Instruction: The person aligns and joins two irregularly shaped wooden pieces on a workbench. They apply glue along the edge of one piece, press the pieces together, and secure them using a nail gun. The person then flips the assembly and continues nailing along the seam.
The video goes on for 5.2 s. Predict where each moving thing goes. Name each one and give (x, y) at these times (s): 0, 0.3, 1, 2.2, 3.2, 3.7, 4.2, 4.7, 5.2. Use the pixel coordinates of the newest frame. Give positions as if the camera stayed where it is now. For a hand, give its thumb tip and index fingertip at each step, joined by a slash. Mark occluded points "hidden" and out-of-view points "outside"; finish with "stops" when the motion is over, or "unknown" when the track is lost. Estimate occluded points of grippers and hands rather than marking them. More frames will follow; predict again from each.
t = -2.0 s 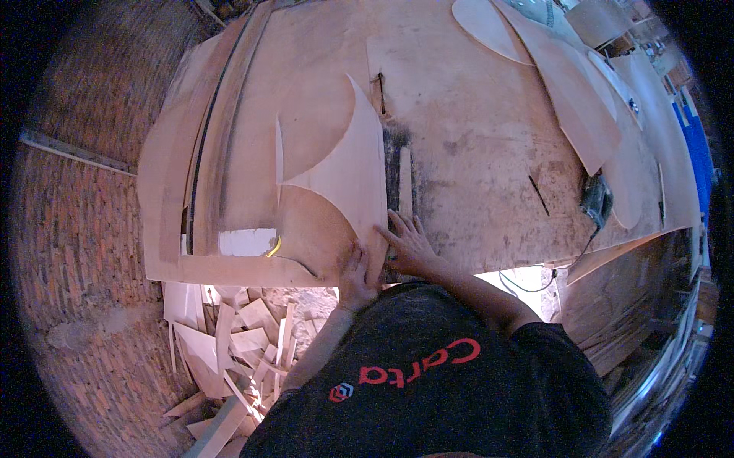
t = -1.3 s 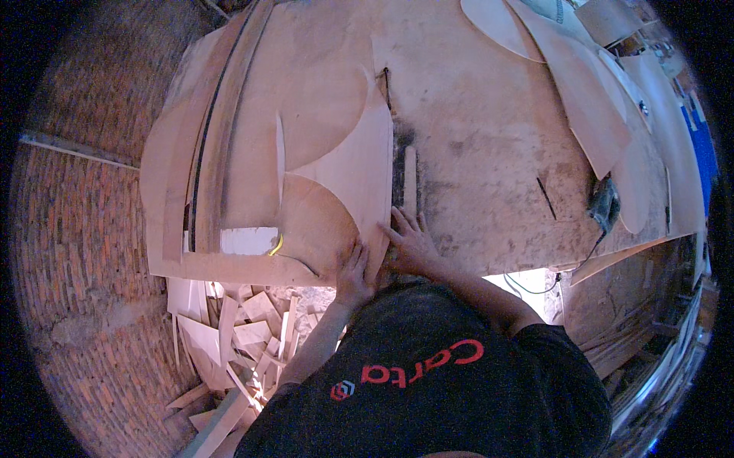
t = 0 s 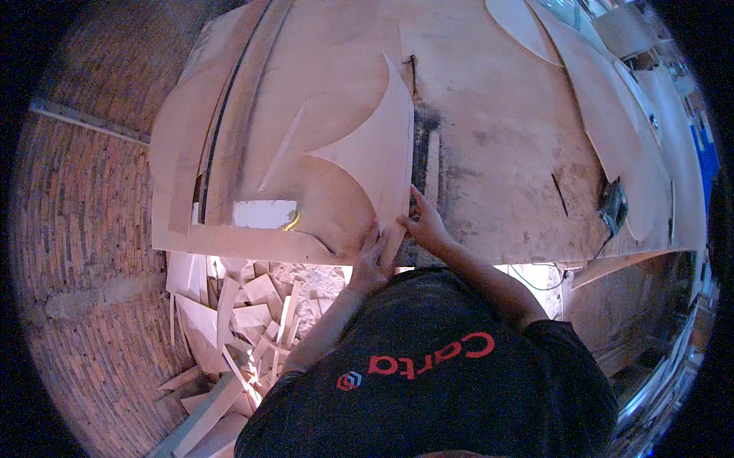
curved pointed plywood piece: (377, 152) (378, 154) (378, 150) (381, 143) (382, 138) (381, 135) stops
left hand: (393, 263)/(385, 232) (395, 261)/(386, 233) (392, 255)/(383, 226) (393, 253)/(387, 225) (395, 249)/(390, 220) (399, 244)/(390, 215) (400, 245)/(390, 216) (403, 242)/(394, 216) (409, 241)/(399, 216)

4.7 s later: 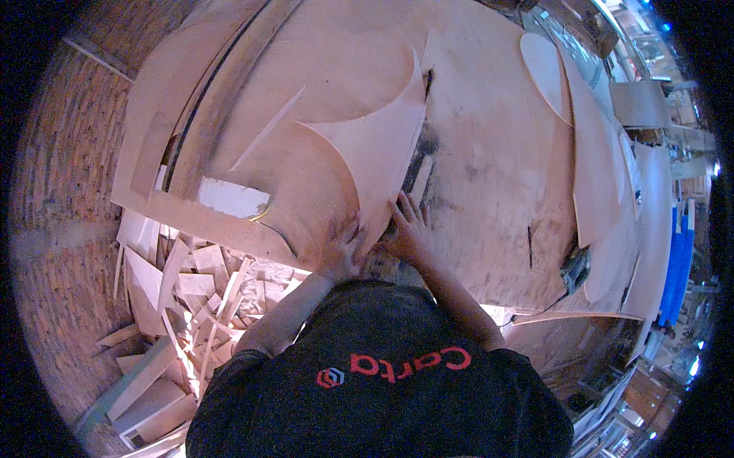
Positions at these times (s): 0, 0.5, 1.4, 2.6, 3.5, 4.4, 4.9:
left hand: (366, 255)/(365, 227) (373, 256)/(369, 228) (372, 256)/(368, 231) (365, 255)/(363, 227) (368, 250)/(366, 221) (371, 245)/(368, 216) (371, 240)/(370, 213)

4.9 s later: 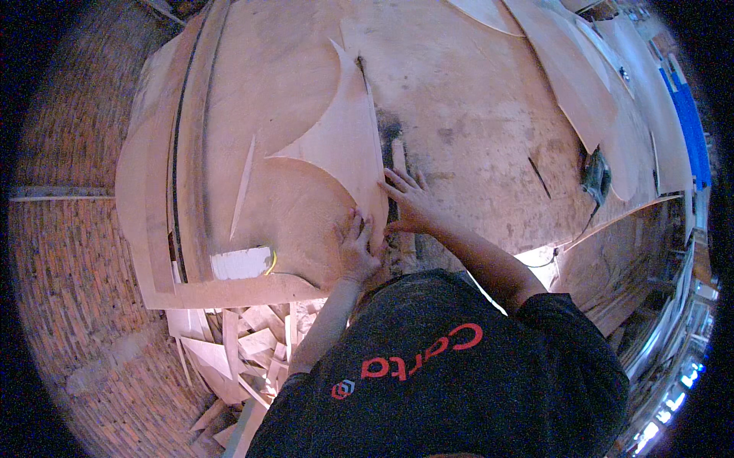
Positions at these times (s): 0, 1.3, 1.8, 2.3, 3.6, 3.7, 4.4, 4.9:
curved pointed plywood piece: (343, 140) (342, 133) (342, 131) (341, 130) (342, 125) (342, 125) (341, 118) (343, 118)
left hand: (382, 242)/(370, 218) (384, 234)/(369, 208) (385, 229)/(368, 205) (384, 225)/(369, 201) (386, 220)/(367, 195) (386, 220)/(367, 195) (386, 210)/(366, 186) (381, 207)/(368, 186)

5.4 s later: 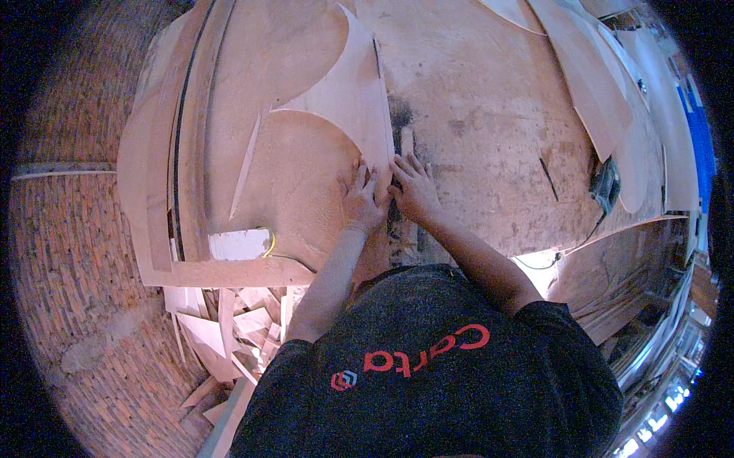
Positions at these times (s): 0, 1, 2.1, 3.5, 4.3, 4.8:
curved pointed plywood piece: (351, 98) (351, 93) (351, 86) (353, 81) (353, 76) (351, 72)
left hand: (387, 190)/(374, 167) (388, 184)/(373, 162) (388, 174)/(372, 151) (378, 193)/(376, 170) (379, 184)/(377, 164) (379, 184)/(376, 162)
right hand: (392, 189)/(393, 163) (391, 182)/(393, 156) (390, 171)/(390, 146) (390, 165)/(392, 141) (388, 171)/(389, 154) (384, 181)/(387, 161)

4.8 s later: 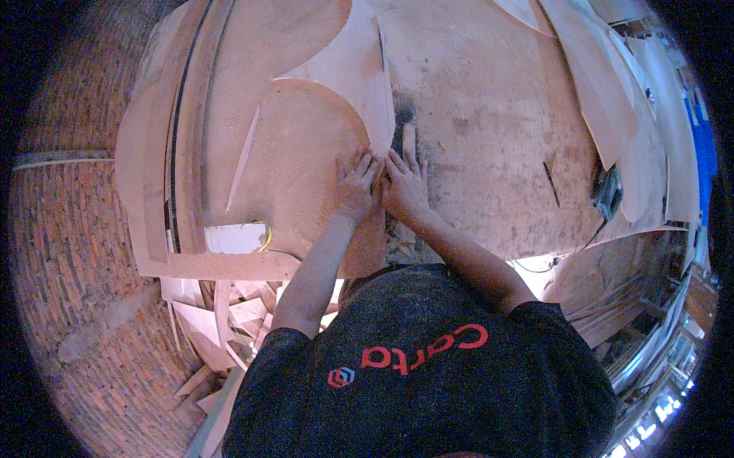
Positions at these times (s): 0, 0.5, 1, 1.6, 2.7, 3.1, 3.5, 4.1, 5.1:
curved pointed plywood piece: (354, 65) (353, 62) (354, 61) (352, 54) (352, 48) (351, 47) (351, 45) stops
left hand: (379, 180)/(377, 158) (379, 177)/(378, 155) (376, 173)/(377, 151) (378, 166)/(376, 144) (375, 153)/(376, 136) (374, 150)/(375, 130) (374, 147)/(374, 127) (366, 169)/(373, 142) (366, 162)/(371, 138)
right hand: (384, 178)/(388, 158) (384, 174)/(389, 155) (384, 171)/(388, 151) (382, 162)/(387, 144) (379, 155)/(384, 138) (378, 157)/(382, 139) (378, 154)/(381, 135) (376, 162)/(381, 137) (374, 161)/(378, 138)

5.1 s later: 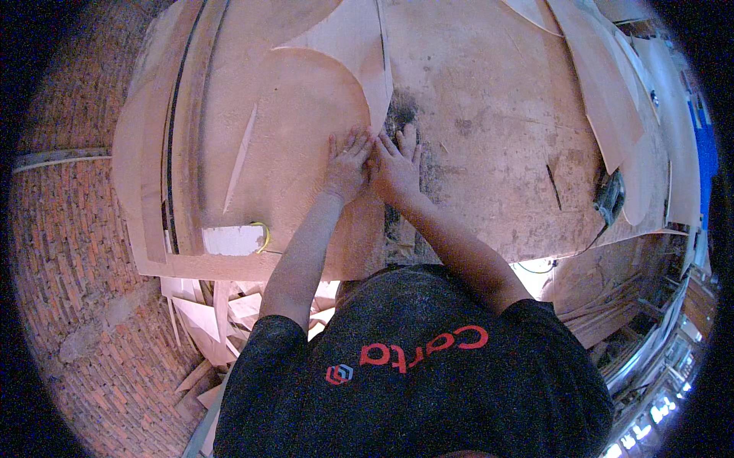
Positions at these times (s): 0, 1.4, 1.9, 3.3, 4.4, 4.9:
left hand: (366, 161)/(371, 136) (368, 150)/(371, 126) (365, 145)/(371, 124) (365, 134)/(369, 112) (364, 125)/(369, 103) (363, 121)/(368, 100)
right hand: (373, 161)/(378, 137) (372, 149)/(378, 128) (370, 146)/(377, 124) (370, 137)/(375, 117) (366, 134)/(369, 112) (366, 128)/(368, 107)

